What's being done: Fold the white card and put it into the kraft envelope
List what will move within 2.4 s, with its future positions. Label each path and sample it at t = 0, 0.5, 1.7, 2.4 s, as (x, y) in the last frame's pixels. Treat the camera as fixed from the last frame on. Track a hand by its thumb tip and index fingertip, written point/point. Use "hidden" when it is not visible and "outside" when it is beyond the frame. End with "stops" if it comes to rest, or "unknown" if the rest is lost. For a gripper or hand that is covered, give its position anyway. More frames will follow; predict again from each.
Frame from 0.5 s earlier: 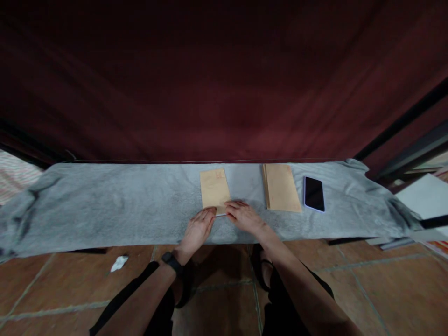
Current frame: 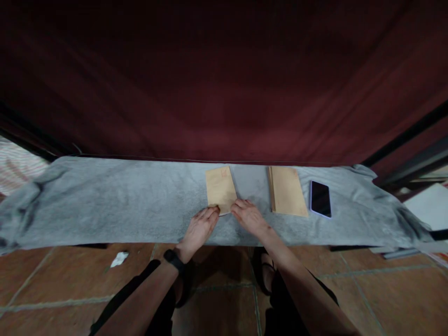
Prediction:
right hand: (232, 212)/(232, 213) (232, 214)/(230, 216) (231, 217)/(231, 217) (221, 233)/(218, 216)

